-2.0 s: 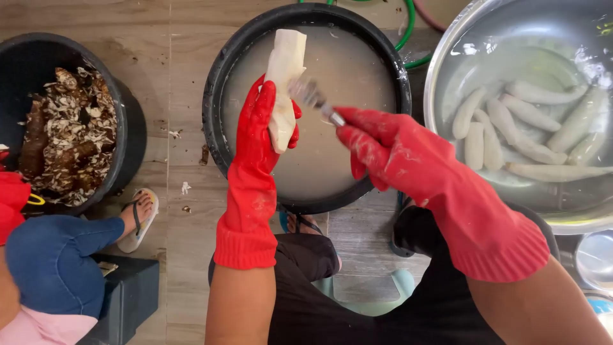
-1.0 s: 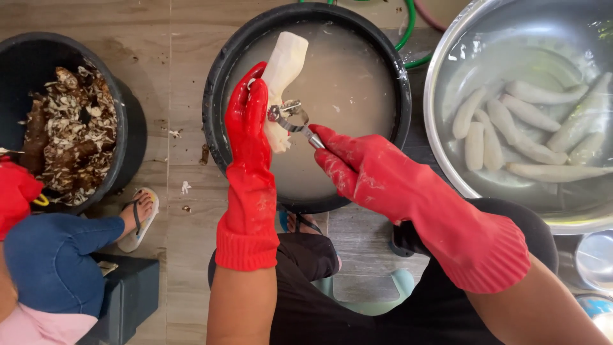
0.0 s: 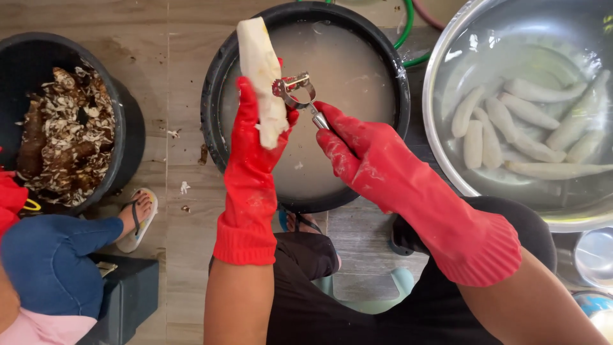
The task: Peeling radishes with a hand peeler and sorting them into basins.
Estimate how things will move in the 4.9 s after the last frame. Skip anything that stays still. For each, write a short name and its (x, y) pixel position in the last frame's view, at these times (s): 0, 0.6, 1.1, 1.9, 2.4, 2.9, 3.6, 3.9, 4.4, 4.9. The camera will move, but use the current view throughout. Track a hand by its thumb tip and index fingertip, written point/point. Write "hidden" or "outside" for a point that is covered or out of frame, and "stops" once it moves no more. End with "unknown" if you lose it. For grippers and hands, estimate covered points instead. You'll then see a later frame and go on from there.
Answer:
metal Y-shaped peeler: (313, 109) (310, 124) (317, 110) (312, 115) (292, 134) (283, 152) (285, 127) (283, 124) (280, 152) (292, 151)
bent white peeled radish: (264, 82) (240, 78) (274, 86) (275, 84) (241, 77) (221, 78) (229, 77) (231, 78) (221, 82) (225, 81)
left hand: (236, 86)/(262, 79) (227, 80)/(236, 68) (270, 83)/(283, 70) (260, 87)/(276, 72) (230, 83)/(234, 62) (209, 89)/(219, 67) (222, 81)/(223, 68) (213, 86)/(221, 70) (234, 107)/(243, 95) (222, 82)/(217, 71)
right hand: (325, 137)/(319, 105) (324, 146)/(316, 123) (334, 135)/(328, 102) (325, 140)/(319, 110) (304, 157)/(300, 132) (298, 176)/(292, 143) (296, 156)/(295, 125) (295, 155)/(290, 126) (294, 174)/(291, 146) (312, 173)/(304, 139)

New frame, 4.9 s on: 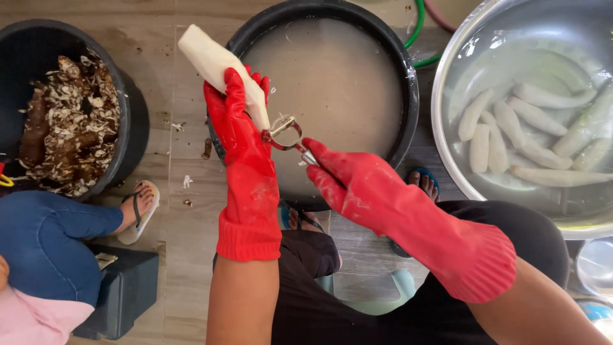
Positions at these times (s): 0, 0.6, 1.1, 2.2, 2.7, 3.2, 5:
metal Y-shaped peeler: (299, 147) (309, 138) (345, 123) (397, 76) (339, 113) (331, 102) (334, 106)
bent white peeled radish: (233, 74) (230, 90) (267, 109) (329, 91) (306, 91) (304, 100) (298, 104)
left hand: (231, 74)/(225, 63) (251, 63)/(233, 66) (292, 138)/(284, 152) (333, 85)/(339, 65) (295, 65)/(312, 61) (283, 71)/(286, 52) (261, 80)/(295, 90)
right hand: (319, 169)/(311, 135) (329, 163)/(321, 133) (373, 161)/(359, 134) (408, 110)/(407, 74) (358, 144)/(355, 117) (344, 140)/(342, 95) (347, 135)/(345, 108)

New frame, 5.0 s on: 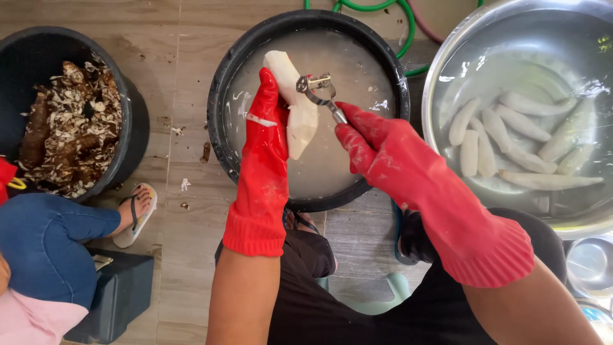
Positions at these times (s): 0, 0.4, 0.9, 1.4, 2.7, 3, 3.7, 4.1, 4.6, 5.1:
metal Y-shaped peeler: (330, 104) (326, 107) (329, 106) (307, 123) (322, 115) (309, 150) (323, 117) (312, 143) (312, 142) (313, 134)
bent white peeled radish: (297, 102) (284, 92) (282, 88) (267, 95) (267, 90) (256, 95) (273, 102) (248, 100) (231, 103) (234, 105)
left hand: (263, 77)/(295, 89) (250, 74)/(265, 60) (243, 68)/(263, 82) (246, 81)/(256, 69) (260, 83)/(255, 79) (228, 64)/(246, 60) (317, 130)/(267, 75) (215, 72)/(239, 54) (192, 80)/(208, 71) (195, 74)/(216, 65)
right hand: (342, 130)/(341, 107) (337, 138)/(334, 111) (337, 136)/(334, 105) (320, 156)/(316, 121) (335, 147)/(329, 115) (328, 171)/(318, 138) (336, 148)/(328, 119) (329, 165)/(320, 140) (332, 166)/(321, 136) (331, 159)/(320, 132)

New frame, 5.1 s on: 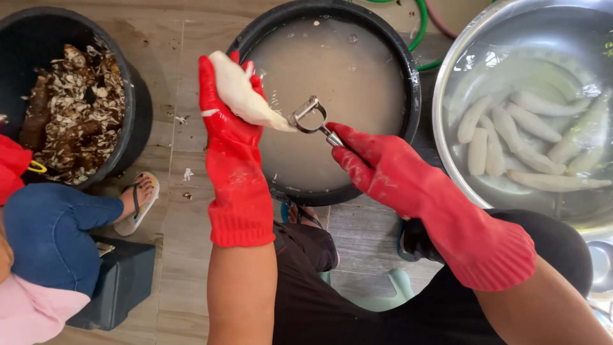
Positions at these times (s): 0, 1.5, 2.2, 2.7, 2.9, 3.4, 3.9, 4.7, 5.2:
metal Y-shaped peeler: (324, 129) (330, 148) (349, 134) (389, 88) (371, 100) (349, 128) (300, 136) (389, 106) (380, 121)
bent white peeled radish: (243, 97) (254, 95) (269, 91) (315, 86) (326, 84) (316, 170) (440, 170) (485, 129) (485, 129)
left hand: (205, 63)/(225, 55) (224, 55)/(251, 37) (241, 56)/(271, 50) (321, 111)/(328, 69) (334, 101)/(324, 62) (363, 134)/(351, 120) (457, 167)/(446, 153) (320, 136)/(302, 122) (324, 174)/(321, 179)
right hand: (342, 156)/(331, 128) (350, 171)/(338, 140) (367, 150)/(362, 129) (404, 113)/(398, 100) (382, 128)/(379, 107) (356, 148)/(363, 118) (360, 132)/(405, 121) (405, 141)/(407, 97) (394, 149)/(395, 110)

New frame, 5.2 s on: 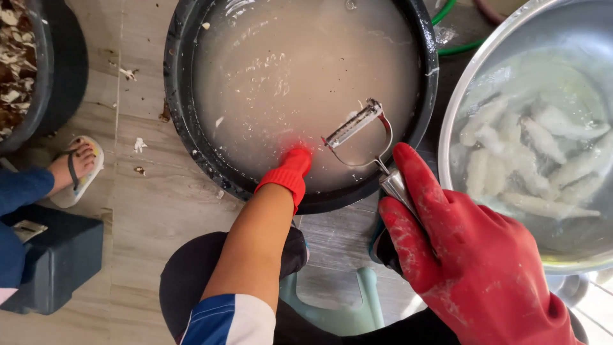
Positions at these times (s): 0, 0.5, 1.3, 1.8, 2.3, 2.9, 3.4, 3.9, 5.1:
metal Y-shaped peeler: (381, 166) (387, 161) (429, 134) (352, 145) (348, 118) (341, 143) (335, 130) (337, 119) (351, 142)
tapered yellowish radish: hidden hidden (343, 111) (296, 124) (296, 109) (298, 101) (295, 93) (288, 92) (300, 105)
left hand: (303, 155)/(299, 158) (361, 165)/(346, 151) (347, 98)/(356, 89) (283, 112)/(309, 87) (265, 95)/(300, 95) (280, 79)/(286, 60) (280, 81)/(276, 41) (260, 75)/(282, 67) (274, 71)/(282, 64)
right hand: (394, 215)/(404, 152) (398, 207)/(407, 147) (442, 178)/(435, 140) (363, 196)/(364, 155) (350, 164)/(353, 127) (337, 195)/(347, 148) (338, 179)/(346, 127) (344, 173)/(345, 126) (353, 193)/(355, 147)

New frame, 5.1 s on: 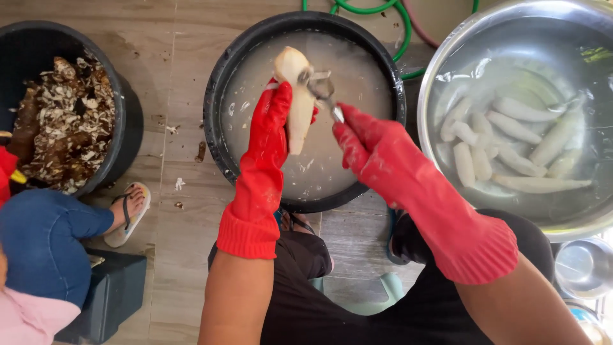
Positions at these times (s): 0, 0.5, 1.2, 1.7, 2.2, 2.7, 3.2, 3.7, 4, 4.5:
metal Y-shaped peeler: (330, 104) (327, 100) (296, 163) (332, 84) (322, 110) (322, 99) (316, 103) (293, 123) (298, 145) (305, 135)
tapered yellowish radish: (298, 99) (295, 96) (250, 87) (299, 105) (288, 100) (290, 98) (284, 93) (256, 92) (233, 91) (241, 87)
left hand: (278, 75)/(283, 78) (276, 74)/(278, 73) (232, 77)/(248, 68) (290, 91)/(296, 75) (275, 81)/(284, 78) (278, 83)/(279, 74) (271, 77)/(266, 60) (231, 77)/(249, 70) (211, 80)/(225, 73) (222, 81)/(218, 69)
right hand: (336, 133)/(336, 113) (333, 129)/(333, 108) (319, 162)/(314, 150) (343, 109)/(342, 86) (333, 139)/(330, 113) (331, 127)/(329, 103) (327, 132)/(325, 105) (308, 151)/(306, 124) (314, 154)/(307, 143) (318, 153)/(313, 134)

